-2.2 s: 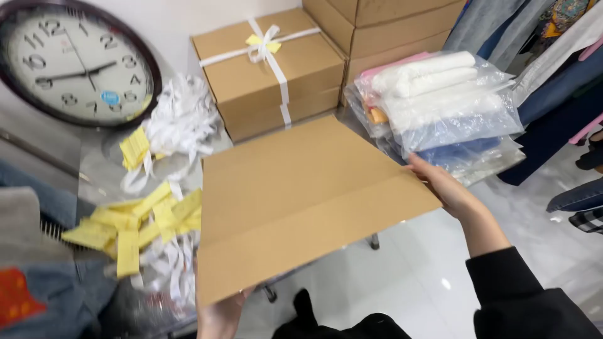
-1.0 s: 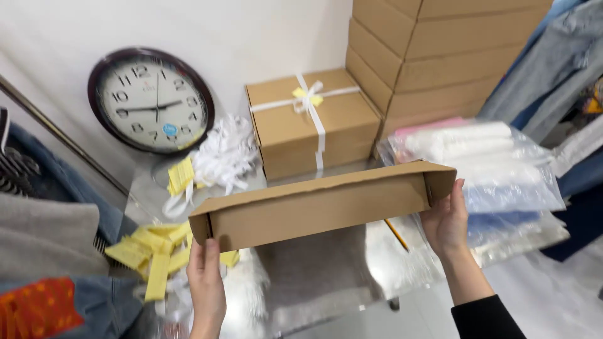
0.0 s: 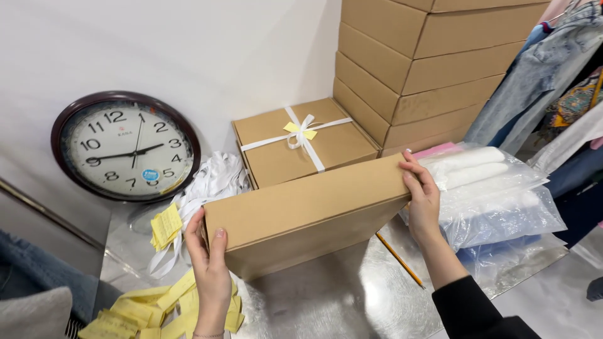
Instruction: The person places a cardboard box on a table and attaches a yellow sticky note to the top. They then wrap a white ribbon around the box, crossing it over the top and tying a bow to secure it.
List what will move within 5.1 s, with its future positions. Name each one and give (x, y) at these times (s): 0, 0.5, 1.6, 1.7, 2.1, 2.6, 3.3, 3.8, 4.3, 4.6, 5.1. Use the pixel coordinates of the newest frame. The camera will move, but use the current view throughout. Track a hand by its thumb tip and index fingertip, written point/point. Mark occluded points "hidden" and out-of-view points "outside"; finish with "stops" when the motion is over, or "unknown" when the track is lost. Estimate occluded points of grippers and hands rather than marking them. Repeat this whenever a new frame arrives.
brown cardboard box: (309, 218) (337, 276) (324, 266) (329, 265) (358, 248) stops
pile of folded yellow notes: (155, 311) (155, 311) (155, 311) (155, 311) (155, 311) (170, 311) (151, 315) (160, 313) (162, 316) (167, 312) (158, 325)
left hand: (218, 233)/(209, 214) outside outside outside outside/(246, 331) (216, 309)/(213, 308) (170, 322)/(174, 314) (185, 309)/(173, 313) (185, 324)/(174, 313) (159, 329)/(141, 333) outside
right hand: (404, 176)/(398, 171) (459, 281)/(450, 252) (420, 272)/(416, 261) (419, 255)/(415, 251) (361, 248)/(358, 239) (281, 268)/(277, 271) (200, 313)/(195, 299) (193, 301)/(196, 299) (192, 305)/(199, 298) (198, 283)/(206, 273) (194, 315)/(205, 294)

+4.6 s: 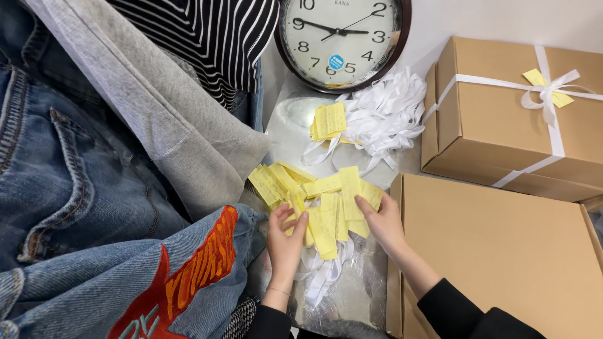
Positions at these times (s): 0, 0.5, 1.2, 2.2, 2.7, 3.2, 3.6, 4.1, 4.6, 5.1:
yellow paper note: hidden hidden hidden hidden hidden hidden hidden (331, 128) (357, 115) (487, 245)
pile of folded yellow notes: (316, 205) (299, 208) (296, 201) (293, 195) stops
stack of yellow notes: (329, 121) (329, 121) (329, 121) (332, 116) (330, 114) (330, 120) (334, 126) (332, 136) (334, 131) (338, 126)
left hand: (307, 216)/(288, 206) (285, 233)/(277, 222) (282, 224)/(277, 199) (346, 131)/(337, 118) (318, 110)/(320, 116) (320, 119)/(312, 124) (326, 126)/(319, 120) (330, 140)/(320, 132) (349, 121)/(353, 111) (470, 240)/(468, 237)
right hand: (354, 199)/(359, 192) (333, 222)/(341, 207) (369, 206)/(361, 199) (429, 175)/(421, 172) (427, 179)/(417, 177) (426, 180)/(417, 177) (427, 181)/(417, 178) (427, 177)/(417, 175) (431, 175)/(421, 172) (530, 271)/(522, 263)

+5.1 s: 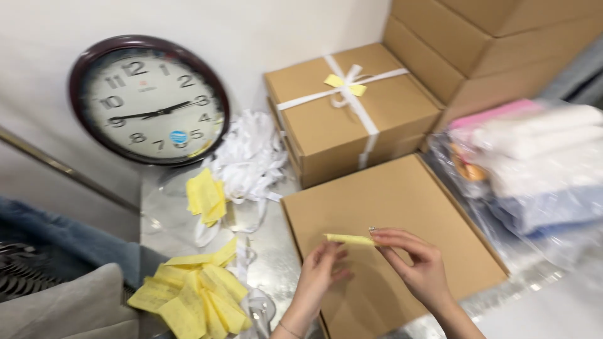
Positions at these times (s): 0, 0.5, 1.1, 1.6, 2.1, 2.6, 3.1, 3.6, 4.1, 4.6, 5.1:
yellow paper note: (350, 240) (398, 268) (398, 255) (394, 241) (391, 246) (394, 245) (410, 241) (424, 228) (413, 222) (419, 223) (401, 229)
left hand: (339, 242)/(340, 238) (379, 254)/(380, 248) (377, 257)/(376, 245) (393, 248)/(372, 233) (383, 246)/(379, 241) (386, 248)/(383, 243) (403, 249)/(396, 250) (412, 240)/(413, 244) (404, 237)/(393, 249) (408, 240)/(403, 251) (395, 244)/(384, 257)
right hand: (381, 245)/(373, 242) (425, 285)/(417, 281) (421, 255)/(418, 259) (413, 234)/(414, 221) (413, 235)/(412, 229) (417, 236)/(417, 232) (434, 231)/(433, 228) (439, 219)/(439, 217) (454, 230)/(426, 212) (421, 231)/(415, 241) (473, 205)/(462, 206)

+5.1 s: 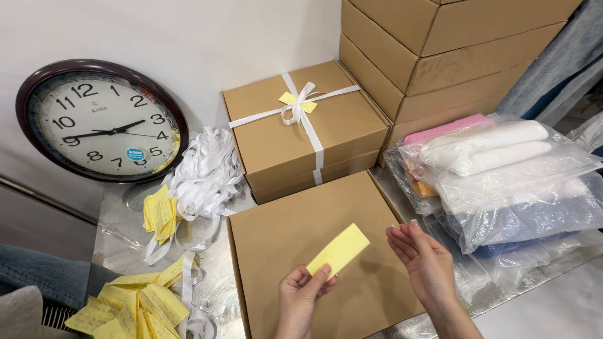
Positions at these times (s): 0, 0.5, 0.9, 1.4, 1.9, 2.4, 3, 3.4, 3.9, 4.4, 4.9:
yellow paper note: (338, 251) (347, 238) (354, 237) (381, 223) (351, 253) (287, 245) (211, 265) (229, 269) stops
white ribbon: hidden hidden hidden hidden hidden hidden hidden (194, 231) (138, 166) (247, 237) (313, 266)
left hand: (330, 268)/(317, 282) (357, 260)/(343, 241) (347, 250)/(353, 254) (324, 257)/(335, 254) (352, 268)/(357, 269) (288, 262)/(283, 252) (200, 276)/(197, 267) (213, 249)/(211, 245) (136, 173)/(132, 167) (149, 323)/(152, 309) outside
right hand: (407, 227)/(398, 228) (368, 236)/(365, 242) (375, 238)/(373, 235) (398, 230)/(395, 244) (446, 285)/(438, 271) (438, 248)/(427, 249) (396, 214)/(394, 222) (398, 213)/(398, 226) (270, 234)/(264, 211) (278, 188)/(272, 185) (405, 137)/(388, 151)

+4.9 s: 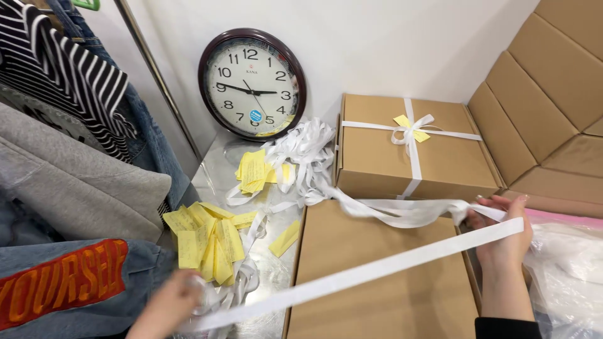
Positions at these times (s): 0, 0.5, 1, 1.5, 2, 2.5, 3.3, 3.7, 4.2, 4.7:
white ribbon: (377, 268) (488, 263) (543, 288) (429, 263) (416, 247) (418, 312) outside outside outside hidden
white ribbon: (405, 215) (395, 261) (335, 209) (241, 88) (253, 154) stops
left hand: (191, 278)/(189, 269) (416, 248)/(411, 243) (312, 196)/(312, 189) (232, 64)/(231, 61) (362, 232)/(381, 197) (377, 305)/(349, 307) outside outside outside outside
right hand: (522, 197)/(495, 203) (504, 205)/(447, 223) outside/(547, 251) (451, 275)/(427, 256) (425, 232)/(396, 259) (499, 264)/(464, 279) outside outside outside unknown

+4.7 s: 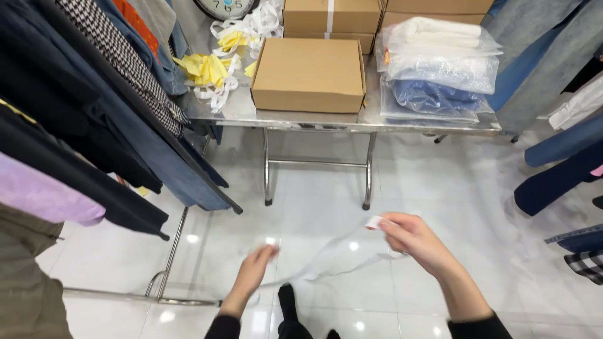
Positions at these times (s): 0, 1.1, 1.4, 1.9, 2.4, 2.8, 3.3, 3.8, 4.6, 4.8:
white ribbon: (349, 235) (350, 145) (343, 143) (332, 132) (317, 83) (316, 54) (309, 66) (314, 79) stops
left hand: (271, 245)/(277, 259) (353, 160)/(357, 145) (347, 153)/(347, 155) (305, 146)/(299, 161) (262, 63)/(257, 83) (251, 49)/(236, 57) (245, 58)/(246, 65) (258, 69)/(257, 73) (262, 81)/(263, 85) (263, 80)/(267, 84)
right hand: (386, 218)/(373, 229) (362, 146)/(363, 145) (354, 147)/(353, 135) (357, 119)/(360, 110) (379, 99)/(375, 96) (383, 60)/(385, 66) (373, 72)/(374, 76) (374, 83)/(376, 88) (360, 87)/(363, 87) (366, 81)/(366, 83)

